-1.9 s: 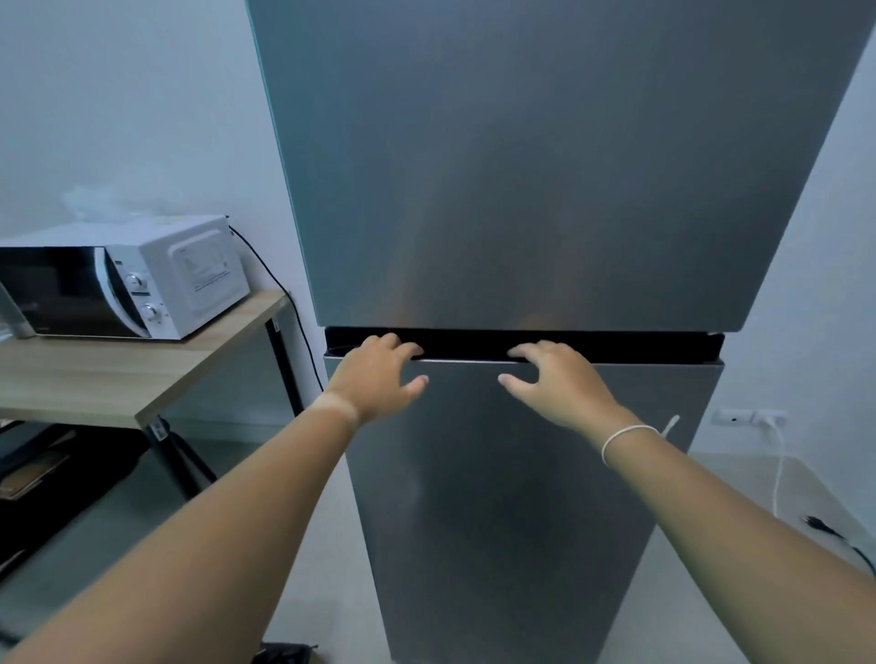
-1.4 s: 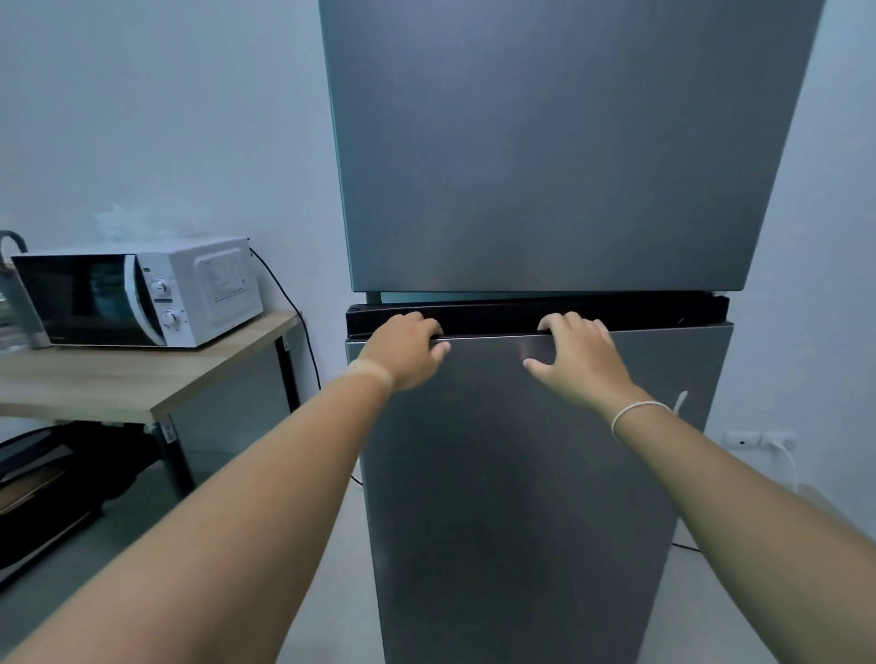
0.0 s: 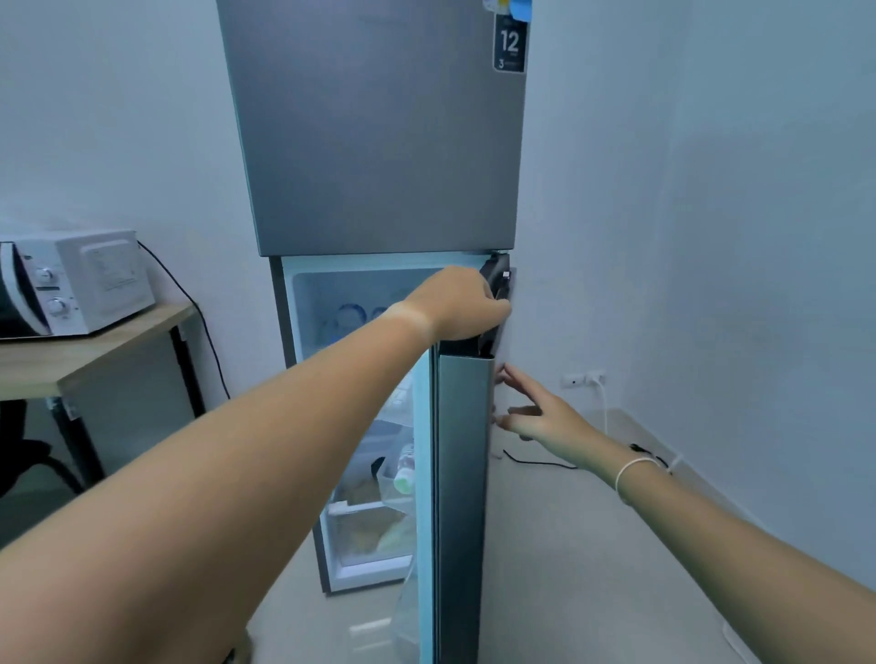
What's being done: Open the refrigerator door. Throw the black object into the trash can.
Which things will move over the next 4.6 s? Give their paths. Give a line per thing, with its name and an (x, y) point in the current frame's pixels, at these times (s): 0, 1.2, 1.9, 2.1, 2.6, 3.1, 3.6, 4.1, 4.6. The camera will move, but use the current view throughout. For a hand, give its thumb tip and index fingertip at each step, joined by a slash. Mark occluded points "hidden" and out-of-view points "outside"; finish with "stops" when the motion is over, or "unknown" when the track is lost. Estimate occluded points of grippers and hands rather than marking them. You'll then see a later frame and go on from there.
gray lower refrigerator door: (458, 479) (609, 468) (603, 438) stops
left hand: (495, 306)/(470, 309) (627, 405)/(623, 373) (538, 413)/(535, 385) (479, 412)/(477, 388) (380, 428)/(377, 409) (341, 398)/(338, 381) (344, 375)/(342, 359) (351, 395)/(348, 378) (346, 445)/(341, 436)
right hand: (490, 421)/(496, 366) (729, 432)/(776, 389) (602, 447)/(599, 416) (534, 447)/(534, 418) (468, 425)/(470, 400) (452, 410)/(457, 389) (457, 408)/(460, 386) (466, 419)/(467, 398) (414, 455)/(414, 437)

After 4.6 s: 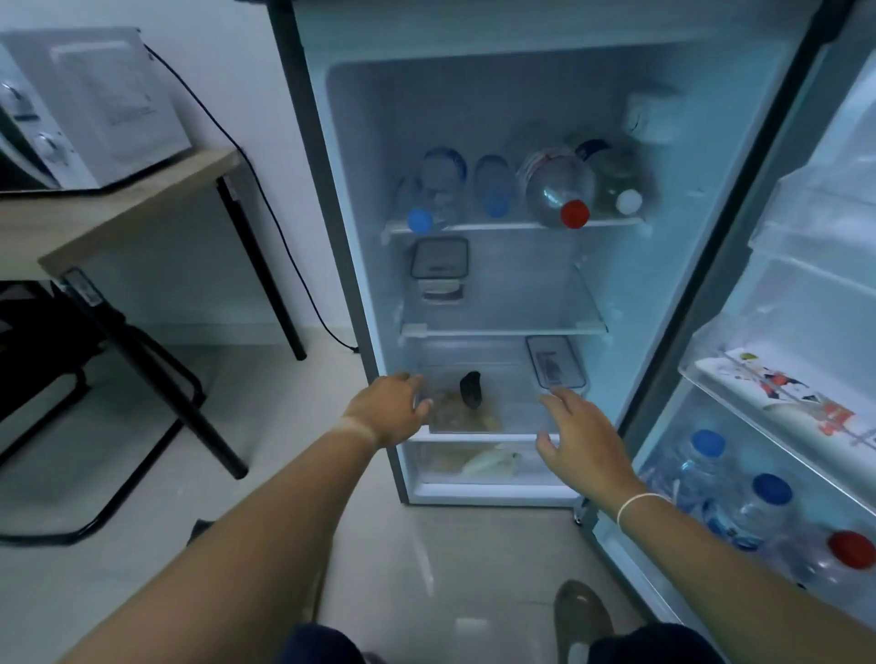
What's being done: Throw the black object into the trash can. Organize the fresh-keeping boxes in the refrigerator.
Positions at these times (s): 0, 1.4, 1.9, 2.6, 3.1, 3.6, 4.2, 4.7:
black lumpy object: (471, 389) (468, 388) (463, 402) (340, 451) (184, 555) hidden hidden hidden
left hand: (429, 398)/(422, 375) (452, 382)/(463, 384) (452, 401)/(459, 399) (322, 464)/(336, 450) (158, 565)/(162, 553) (193, 487)/(197, 477) (351, 350)/(347, 336) (422, 348)/(418, 328)
right hand: (541, 427)/(540, 391) (476, 389)/(475, 398) (476, 403)/(466, 402) (350, 461)/(349, 452) (190, 549)/(187, 542) (251, 476)/(243, 470) (423, 367)/(418, 356) (498, 389)/(498, 385)

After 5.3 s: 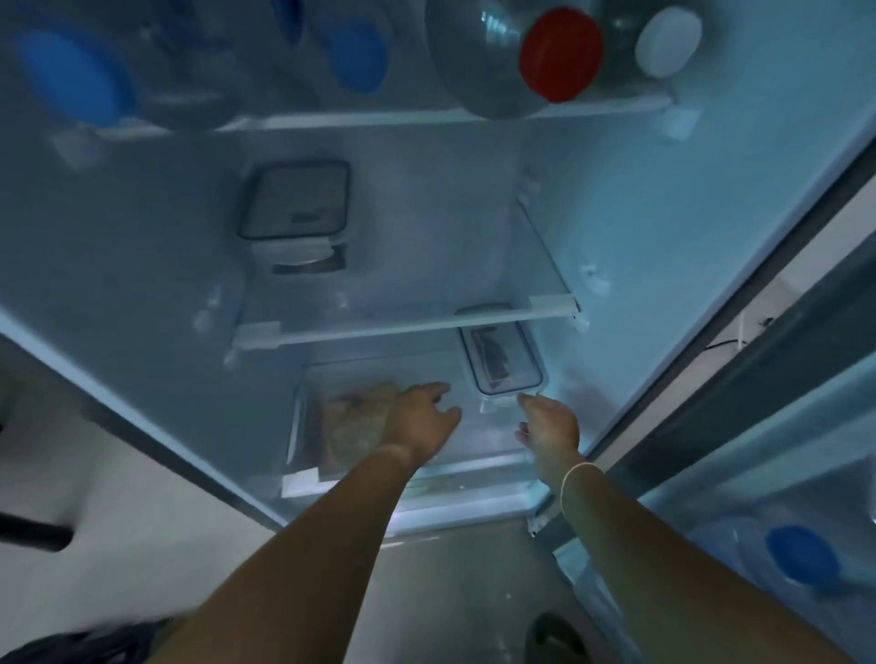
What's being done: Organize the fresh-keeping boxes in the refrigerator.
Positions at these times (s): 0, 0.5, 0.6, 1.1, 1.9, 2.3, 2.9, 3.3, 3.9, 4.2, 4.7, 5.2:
long rectangular clear food container: (500, 356) (500, 356) (498, 352) (477, 372) (424, 487) (411, 458) (400, 273) (394, 232) (383, 204) (380, 197) (362, 193) (362, 193)
left hand: (459, 407)/(447, 383) (488, 378)/(455, 356) (492, 377)/(455, 356) (462, 398)/(434, 393) (413, 524)/(403, 525) (400, 482)/(395, 463) (358, 290)/(339, 282) (326, 246)/(315, 205) (326, 261)/(320, 214) (328, 264)/(319, 212) (324, 262)/(303, 199) (285, 232)/(273, 157)
right hand: (520, 395)/(528, 397) (512, 374)/(522, 387) (510, 372)/(527, 387) (492, 401)/(510, 409) (466, 519)/(491, 524) (467, 488)/(499, 492) (443, 310)/(473, 314) (436, 271)/(457, 276) (413, 226)/(435, 253) (416, 216)/(437, 242) (414, 225)/(418, 264) (366, 198)/(399, 209)

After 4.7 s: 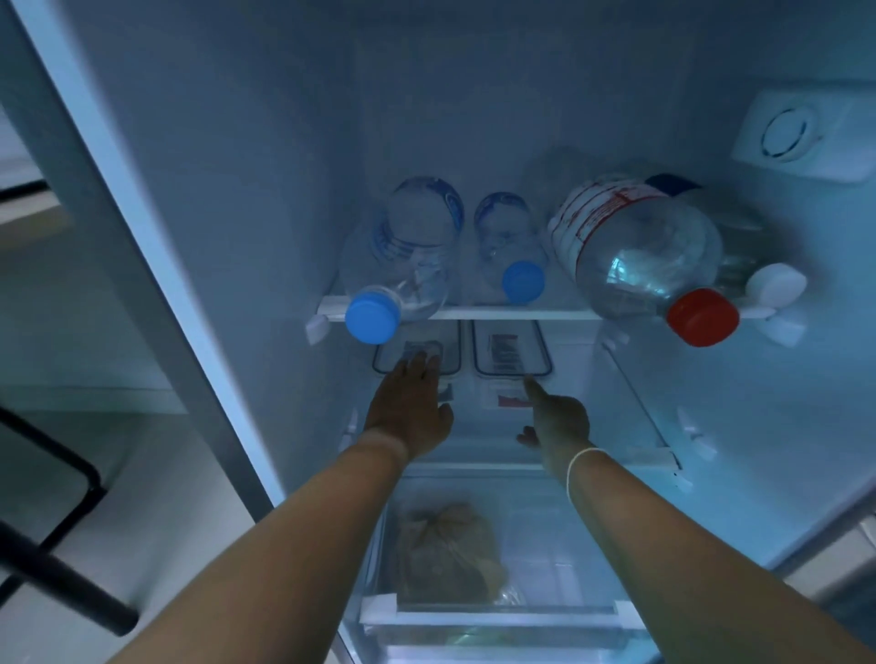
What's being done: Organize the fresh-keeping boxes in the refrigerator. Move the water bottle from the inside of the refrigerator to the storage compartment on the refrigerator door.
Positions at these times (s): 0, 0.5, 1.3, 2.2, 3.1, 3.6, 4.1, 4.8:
small water bottle with blue cap: (511, 245) (511, 245) (507, 235) (503, 241) (531, 279) (577, 328) (577, 481) (534, 544)
large clear bottle with blue cap: (407, 255) (407, 255) (409, 227) (414, 229) (429, 227) (426, 236) (425, 238) (447, 231)
left hand: (447, 401)/(433, 346) (449, 398)/(440, 335) (455, 304)/(448, 202) (446, 279)/(422, 194) (477, 306)/(440, 196) (446, 350)/(429, 229) (449, 372)/(430, 249) (501, 292)/(438, 197)
right hand: (523, 373)/(524, 408) (513, 374)/(532, 378) (479, 280)/(501, 236) (494, 276)/(510, 205) (530, 344)/(552, 246) (607, 416)/(643, 278) (678, 587)/(685, 432) (570, 555)/(573, 488)

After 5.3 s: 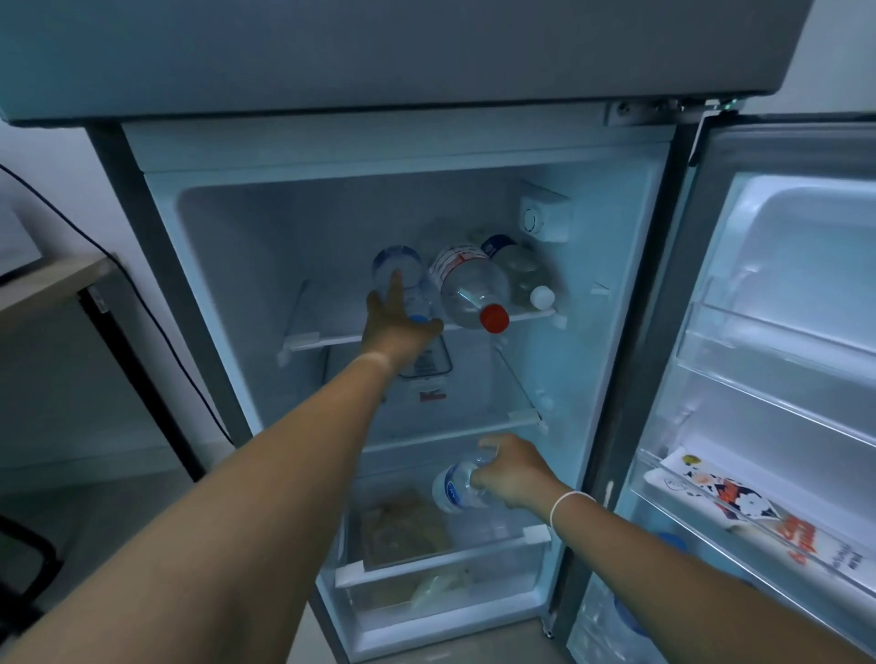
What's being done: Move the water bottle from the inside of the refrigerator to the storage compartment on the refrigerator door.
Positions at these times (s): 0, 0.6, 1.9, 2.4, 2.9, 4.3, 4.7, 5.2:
small water bottle with blue cap: (465, 485) (545, 561) outside outside outside outside stops
left hand: (438, 316)/(394, 265) (517, 406)/(506, 326) (847, 584)/(801, 527) (845, 581)/(805, 528) (853, 578)/(811, 524) (875, 599)/(810, 533) (871, 594)/(810, 531) (852, 581)/(811, 528)
right hand: (473, 470)/(477, 436) (557, 551)/(558, 497) outside outside outside outside outside outside

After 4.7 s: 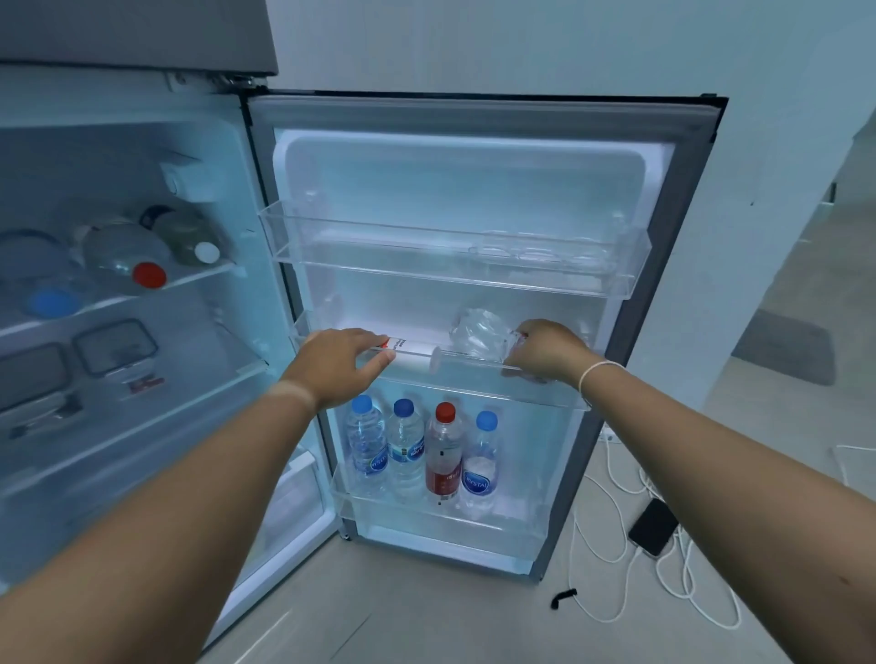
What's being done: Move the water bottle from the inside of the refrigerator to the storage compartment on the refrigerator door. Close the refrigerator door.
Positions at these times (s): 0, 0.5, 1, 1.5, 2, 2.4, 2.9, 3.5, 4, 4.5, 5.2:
gray lower refrigerator door: (458, 335) (458, 335) (458, 335) (458, 335) (458, 335) (458, 335) (458, 335) (471, 339) (485, 367) (469, 484) outside
clear bottle with pink label: (504, 341) (495, 330) (524, 473) (531, 503) (514, 487) (512, 475) (515, 473) (548, 509) (548, 509) (548, 509) hidden
left hand: (390, 351)/(385, 342) (389, 351)/(385, 340) (436, 362)/(434, 334) (466, 366)/(461, 361) (465, 364)/(455, 364) (462, 364)/(454, 366) (461, 365)/(451, 368) (479, 380)/(446, 386) (467, 400)/(425, 401) (400, 451)/(382, 455) outside/(144, 597)
right hand: (502, 371)/(516, 363) (498, 359)/(497, 315) (535, 492)/(518, 442) (532, 510)/(542, 486) (516, 506)/(515, 480) (516, 473)/(512, 460) (521, 471)/(507, 447) (631, 410)/(608, 414) (657, 316)/(641, 322) (637, 391)/(617, 406) (315, 527)/(276, 519)

